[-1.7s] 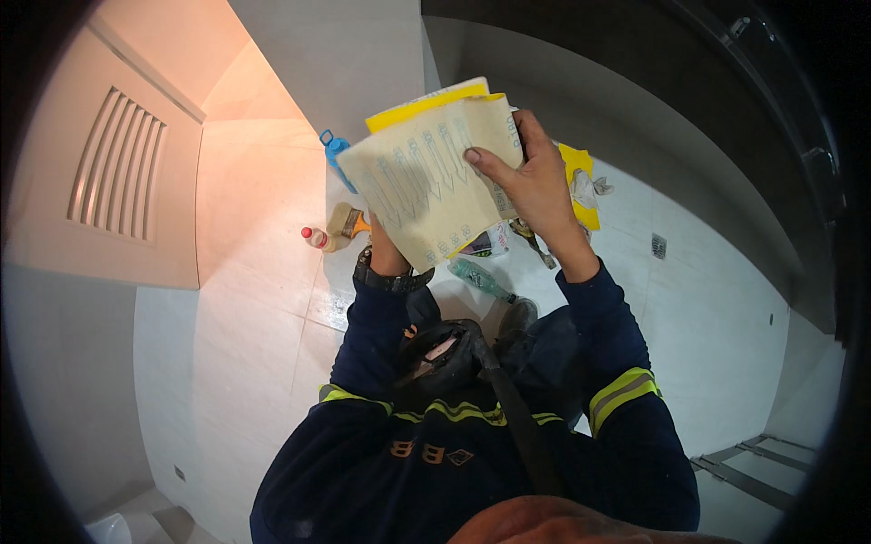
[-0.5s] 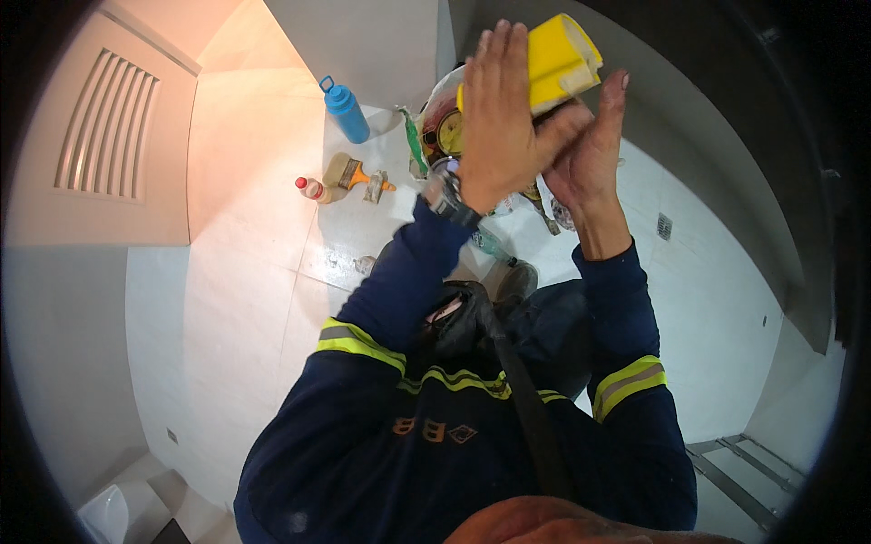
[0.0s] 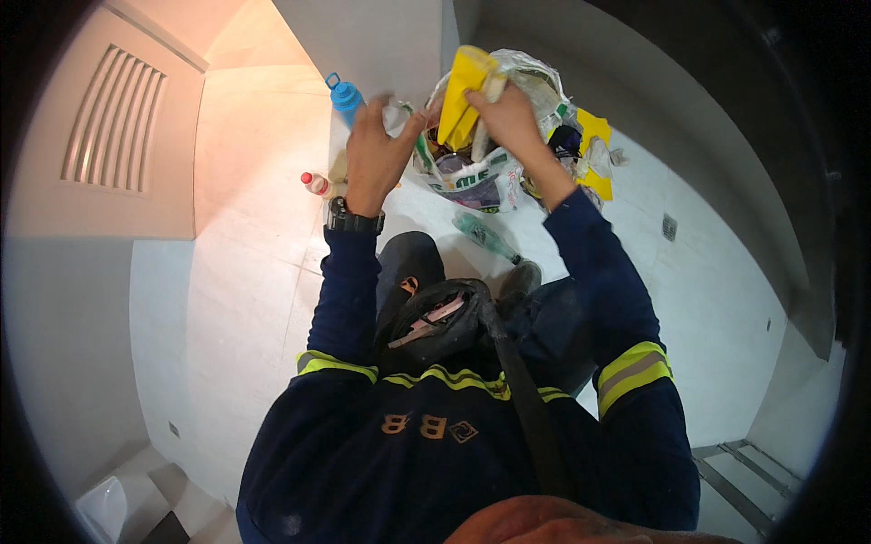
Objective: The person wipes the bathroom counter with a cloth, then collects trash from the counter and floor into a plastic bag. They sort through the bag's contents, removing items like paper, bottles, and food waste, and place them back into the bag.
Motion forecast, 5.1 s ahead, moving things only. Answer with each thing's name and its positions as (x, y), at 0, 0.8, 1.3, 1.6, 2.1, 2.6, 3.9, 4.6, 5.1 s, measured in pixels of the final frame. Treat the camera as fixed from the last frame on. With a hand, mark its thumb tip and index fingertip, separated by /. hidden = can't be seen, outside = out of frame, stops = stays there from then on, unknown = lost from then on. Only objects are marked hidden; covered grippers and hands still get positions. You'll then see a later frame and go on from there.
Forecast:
stack of yellow and cream sheets: (465, 95) (441, 149) (433, 125) (454, 136) (436, 134) stops
white printed woven sack: (493, 133) (490, 136) (501, 133) (492, 139) (475, 139) (475, 139) (471, 132) (481, 142) (481, 142)
orange-handled paintbrush: (354, 167) (354, 167) (354, 167) (354, 167) (352, 173) (352, 178) (497, 170) (486, 160) (486, 160)
clear greenish plastic bottle: (485, 237) (485, 237) (485, 237) (485, 237) (485, 237) (485, 237) (485, 237) (486, 245) (574, 227)
left hand: (422, 122)/(395, 102) (482, 156)/(481, 163) (475, 133)/(462, 140) (431, 148)/(429, 155) (362, 172)/(352, 165) (383, 200)/(379, 182) (480, 184)/(481, 174) (376, 268)/(373, 247) (382, 290)/(380, 277)
right hand: (464, 96)/(480, 88) (467, 155)/(462, 143) (463, 132)/(455, 127) (444, 151)/(458, 123) (496, 206)/(484, 189) (570, 228)/(563, 196) (529, 174)/(519, 155) (521, 269)/(524, 251) (594, 230)/(597, 221)

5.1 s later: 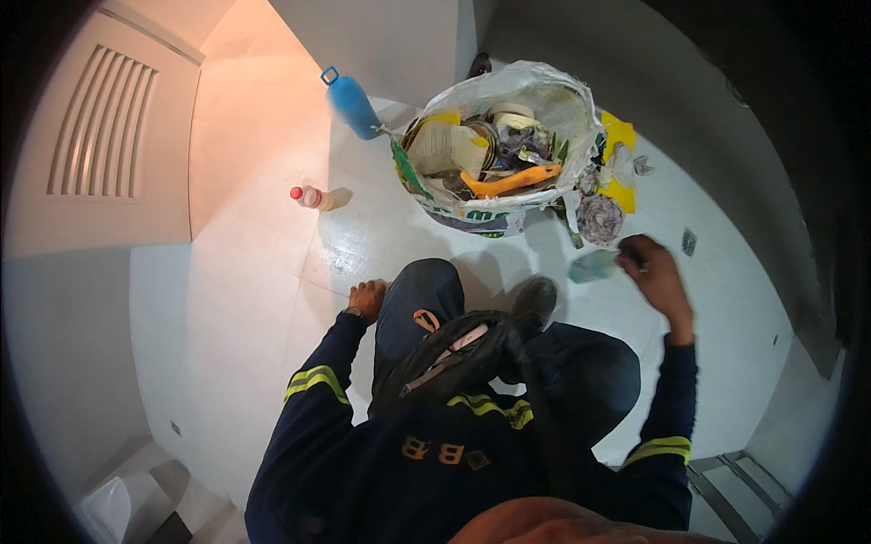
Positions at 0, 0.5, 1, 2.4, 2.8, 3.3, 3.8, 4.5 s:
white printed woven sack: (497, 150) (497, 150) (497, 150) (463, 158) (474, 159) (486, 141) (493, 142) (514, 153)
clear greenish plastic bottle: (602, 264) (555, 75) (511, 92) (467, 89) stops
small crumpled scrap: (374, 284) (363, 226) (347, 122) hidden hidden hidden hidden hidden
white paper with small round scrap: hidden hidden hidden (531, 175) (532, 184) (610, 172) (526, 144) (519, 161)
left hand: (383, 303)/(381, 288) (376, 298)/(374, 292) (367, 140)/(365, 139) (354, 164)/(370, 172) (372, 183)/(384, 186) (375, 190)/(388, 183) (411, 191)/(424, 185) (452, 171)/(429, 123)
right hand: (620, 260)/(622, 248) (591, 35)/(593, 26) (511, 64)/(528, 58) (527, 205)/(540, 168) (532, 209)/(537, 180) (629, 200)/(630, 159) (455, 191)/(444, 179) (610, 158)/(613, 150)

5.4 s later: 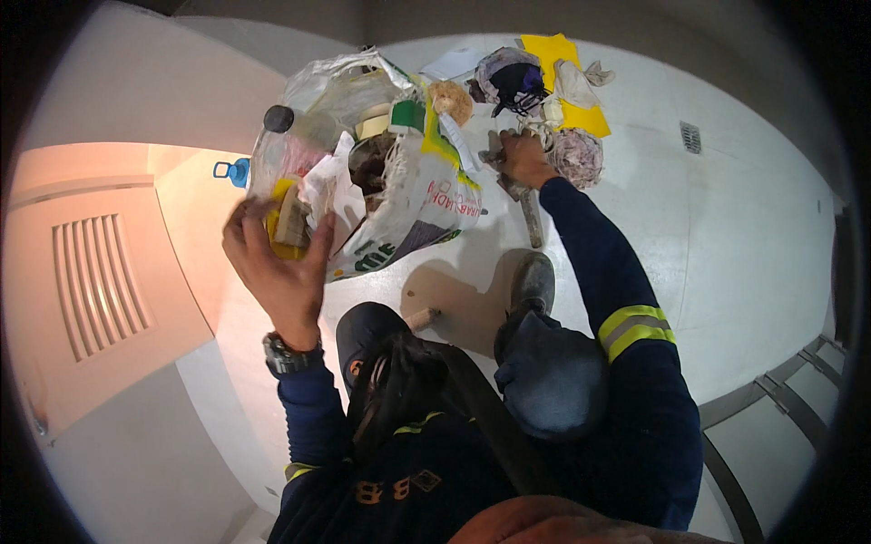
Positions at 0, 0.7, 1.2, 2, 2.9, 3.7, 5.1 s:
stack of yellow and cream sheets: (286, 218) (319, 241) (276, 234) (225, 224) stops
white printed woven sack: (367, 166) (371, 149) (366, 159) (383, 147) (355, 181) (313, 186) (300, 176)
wooden-handled hammer: (521, 197) (98, 320) (261, 235) (323, 178) (218, 155) stops
left hand: (333, 215)/(276, 188) (392, 254)/(356, 214) (312, 257)/(290, 232) (285, 193)/(292, 210) (272, 259)/(282, 262) (185, 244)/(207, 234) (200, 212)/(215, 211)

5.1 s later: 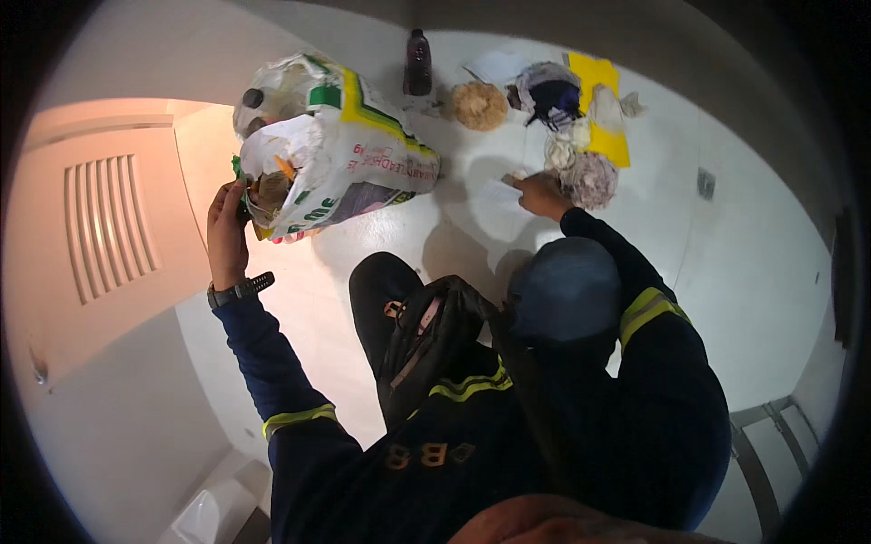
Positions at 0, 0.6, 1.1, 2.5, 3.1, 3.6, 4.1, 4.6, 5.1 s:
dark brown bottle: (418, 64) (418, 64) (418, 64) (442, 186) (430, 190) (431, 199) stops
navy, red and grey cloth bundle: (548, 95) (548, 95) (548, 95) (548, 95) (548, 95) (548, 95) (548, 95) (550, 95) (584, 114)
round mottled purple rag: (589, 180) (589, 180) (589, 180) (589, 180) (586, 203) (557, 156) (544, 194) (543, 178) (543, 178)
white printed paper slip: (498, 199) (504, 163) (447, 106) (434, 116) stops
left hand: (236, 183)/(250, 181) (373, 297)/(366, 284) (391, 321)/(387, 314) (452, 197)/(452, 186) (440, 205)/(431, 175) (438, 213)/(433, 179) (435, 220)/(429, 192) (428, 224)/(427, 202) (426, 216)/(428, 194)
right hand: (523, 197)/(515, 185) (516, 158)/(518, 140) (428, 104)/(431, 95) (501, 218)/(489, 209) (592, 206)/(604, 201) (550, 159)/(561, 118) (547, 172)/(554, 155) (526, 108)/(528, 92) (611, 109)/(601, 100)

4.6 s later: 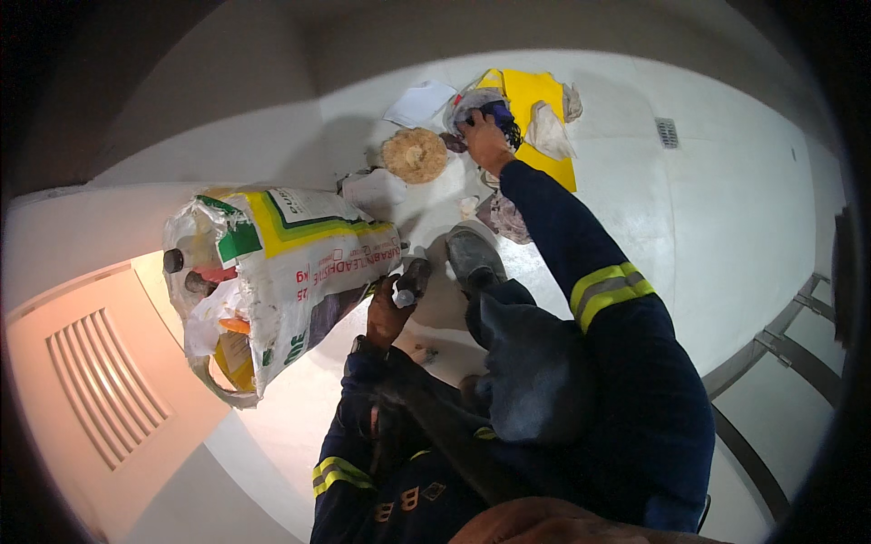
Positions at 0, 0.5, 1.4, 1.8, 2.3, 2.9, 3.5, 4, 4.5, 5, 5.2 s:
white printed woven sack: (275, 279) (275, 279) (273, 301) (272, 272) (260, 287) (254, 300) (254, 300) (252, 282) (248, 298) (259, 281) (265, 269)
dark brown bottle: (411, 283) (410, 282) (398, 305) (398, 305) (398, 305) (398, 305) (413, 282) (177, 302) (184, 285) (191, 313) (195, 289)
navy, red and grey cloth bundle: (483, 118) (527, 128) (155, 308) (274, 192) (279, 239) (265, 206) (265, 206) (265, 206) hidden hidden hidden
left hand: (412, 302)/(402, 281) (406, 297)/(400, 274) (281, 368)/(258, 355) (303, 352)/(296, 340) (296, 354)/(290, 335) (287, 389)/(255, 381) (199, 390)/(183, 383) (268, 272)/(246, 276) (263, 313)/(253, 310) (197, 319)/(211, 314) (192, 308)/(207, 301)
right hand: (464, 141)/(460, 122) (552, 110)/(538, 103) (145, 292)/(127, 276) (268, 187)/(274, 175) (239, 252)/(239, 234) (216, 301)/(207, 255) (436, 287)/(407, 256) (251, 274)/(224, 165) (191, 291)/(185, 229) (160, 297)/(161, 266) (194, 298)/(199, 279)

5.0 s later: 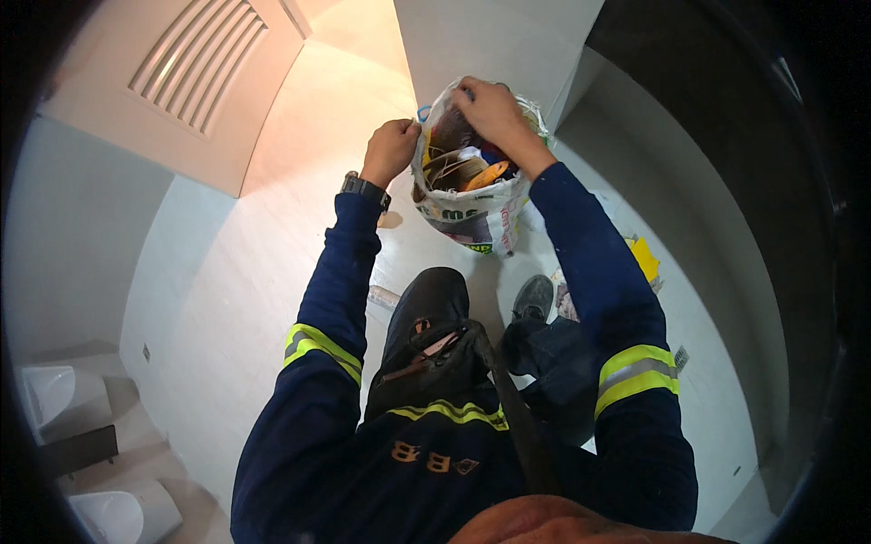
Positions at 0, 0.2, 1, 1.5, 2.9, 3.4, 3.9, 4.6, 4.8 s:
dark brown bottle: (452, 122) (455, 118) (436, 133) stops
round mottled purple rag: (568, 302) (568, 302) (568, 302) (575, 308) (501, 292) (503, 290) (504, 288) (518, 145) (491, 129)
brownish sandpaper piece: hidden hidden hidden hidden (544, 276) (538, 262) (524, 199) (597, 179) (528, 93)
white printed paper slip: (534, 214) (534, 214) (534, 214) (534, 214) (534, 214) (534, 214) (518, 199) (604, 122) (519, 60)
left hand: (418, 126)/(414, 135) (412, 117)/(414, 127) (464, 222)/(459, 208) (506, 257)/(513, 244) (506, 280)/(506, 273) (505, 282)/(506, 273) (504, 286)/(505, 274) (501, 167)/(501, 142) (489, 162)/(476, 147)
right hand: (450, 91)/(460, 84) (438, 118)/(447, 117) (627, 293)/(640, 297) (574, 307)/(583, 290) (547, 276)/(555, 271) (538, 258)/(543, 255) (521, 213)/(529, 200) (596, 182)/(609, 160) (532, 111)/(536, 83)

